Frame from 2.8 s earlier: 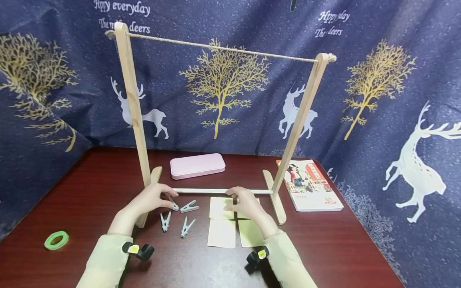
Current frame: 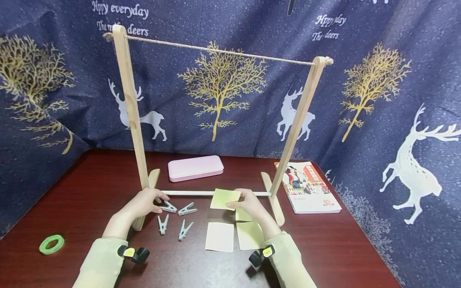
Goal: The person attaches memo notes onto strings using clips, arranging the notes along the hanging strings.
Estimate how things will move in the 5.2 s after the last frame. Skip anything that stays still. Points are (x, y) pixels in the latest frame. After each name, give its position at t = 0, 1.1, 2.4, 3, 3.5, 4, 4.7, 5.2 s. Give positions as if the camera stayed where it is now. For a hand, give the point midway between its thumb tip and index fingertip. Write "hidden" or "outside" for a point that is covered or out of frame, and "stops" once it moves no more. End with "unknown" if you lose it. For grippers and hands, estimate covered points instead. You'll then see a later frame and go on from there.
yellow memo note: (225, 199) (223, 197) (198, 145) (176, 110) (161, 83) (153, 71) stops
gray-blue clothespin: (170, 207) (176, 197) (163, 127) (157, 54) (146, 16) (147, 23) (149, 33) (151, 37)
left hand: (163, 207) (171, 195) (165, 121) (157, 44) outside outside (151, 8) (150, 16)
right hand: (226, 203) (224, 198) (201, 144) (181, 110) (168, 86) (161, 74) stops

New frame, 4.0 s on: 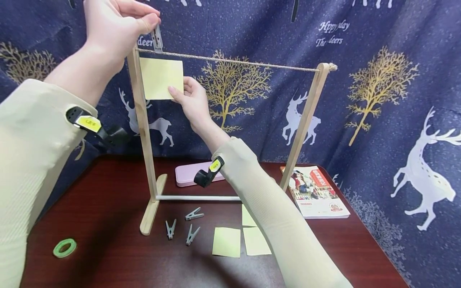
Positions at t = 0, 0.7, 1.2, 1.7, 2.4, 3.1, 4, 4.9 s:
gray-blue clothespin: (156, 35) (158, 44) (159, 48) (159, 47) stops
left hand: (157, 11) (160, 22) (160, 29) (157, 29) (149, 24) (174, 107) (198, 188) (198, 209)
right hand: (169, 82) (169, 80) (168, 81) (170, 81) (196, 105) (225, 149) (247, 191) (259, 207)

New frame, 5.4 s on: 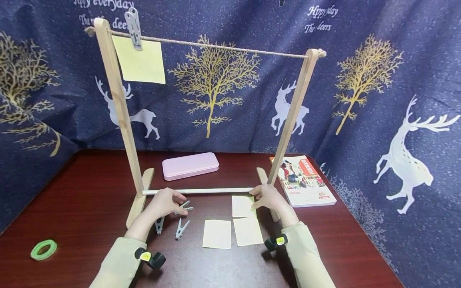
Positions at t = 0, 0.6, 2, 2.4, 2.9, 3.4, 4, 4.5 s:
yellow memo note: (243, 206) (243, 206) (246, 201) (245, 195) (239, 193) (238, 195) (237, 194) (234, 193)
right hand: (250, 201) (249, 202) (253, 203) (250, 196) (243, 193) (240, 192) (239, 191) (236, 190)

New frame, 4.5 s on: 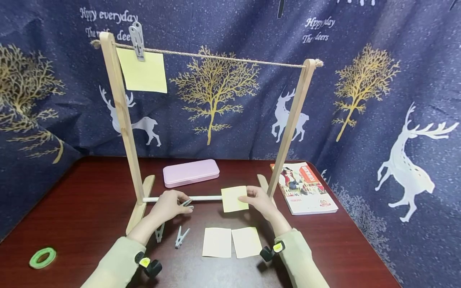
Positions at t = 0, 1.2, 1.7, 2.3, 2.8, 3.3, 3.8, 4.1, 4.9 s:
yellow memo note: (234, 199) (214, 149) (205, 117) (197, 90) (190, 80) (186, 78) stops
gray-blue clothespin: (186, 205) (188, 154) (192, 122) (187, 69) (182, 42) (179, 40) (183, 44) (185, 46) (183, 49)
left hand: (189, 206) (189, 155) (194, 122) (188, 70) (183, 33) (180, 27) (186, 32) (189, 35) (185, 39)
right hand: (237, 196) (216, 147) (208, 114) (202, 85) (198, 77) (194, 76) stops

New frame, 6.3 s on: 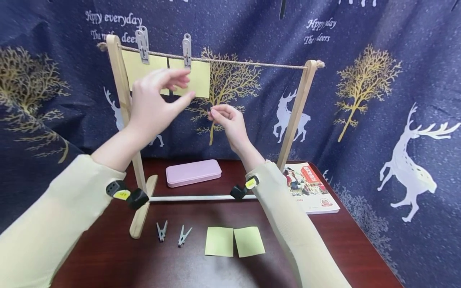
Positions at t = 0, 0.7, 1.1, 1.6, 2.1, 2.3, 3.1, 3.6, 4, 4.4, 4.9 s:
yellow memo note: (220, 242) (220, 242) (220, 242) (220, 242) (220, 242) (220, 242) (219, 242) (217, 232) (217, 231) (217, 231) (215, 225)
left hand: (189, 80) (179, 147) (176, 181) (172, 208) (169, 222) (168, 227) (164, 232) stops
right hand: (210, 110) (218, 150) (217, 173) (209, 203) (211, 225) (212, 231) (215, 236) (213, 228) (215, 230) (216, 231) (214, 224)

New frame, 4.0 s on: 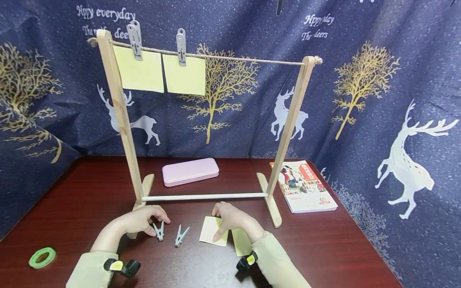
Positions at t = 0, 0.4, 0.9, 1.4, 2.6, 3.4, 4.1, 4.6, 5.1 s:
yellow memo note: (214, 231) (214, 230) (212, 225) (212, 222) (212, 221) (212, 219) (214, 216) (216, 206) (220, 181)
gray-blue clothespin: (159, 232) (160, 232) (164, 229) (166, 223) (167, 205) (167, 203) (173, 197) (177, 181) (191, 148)
left hand: (161, 231) (161, 231) (162, 230) (163, 225) (166, 203) (169, 199) (173, 194) (178, 179) (194, 148)
right hand: (213, 229) (213, 230) (211, 224) (212, 218) (212, 218) (212, 216) (213, 210) (217, 202) (223, 177)

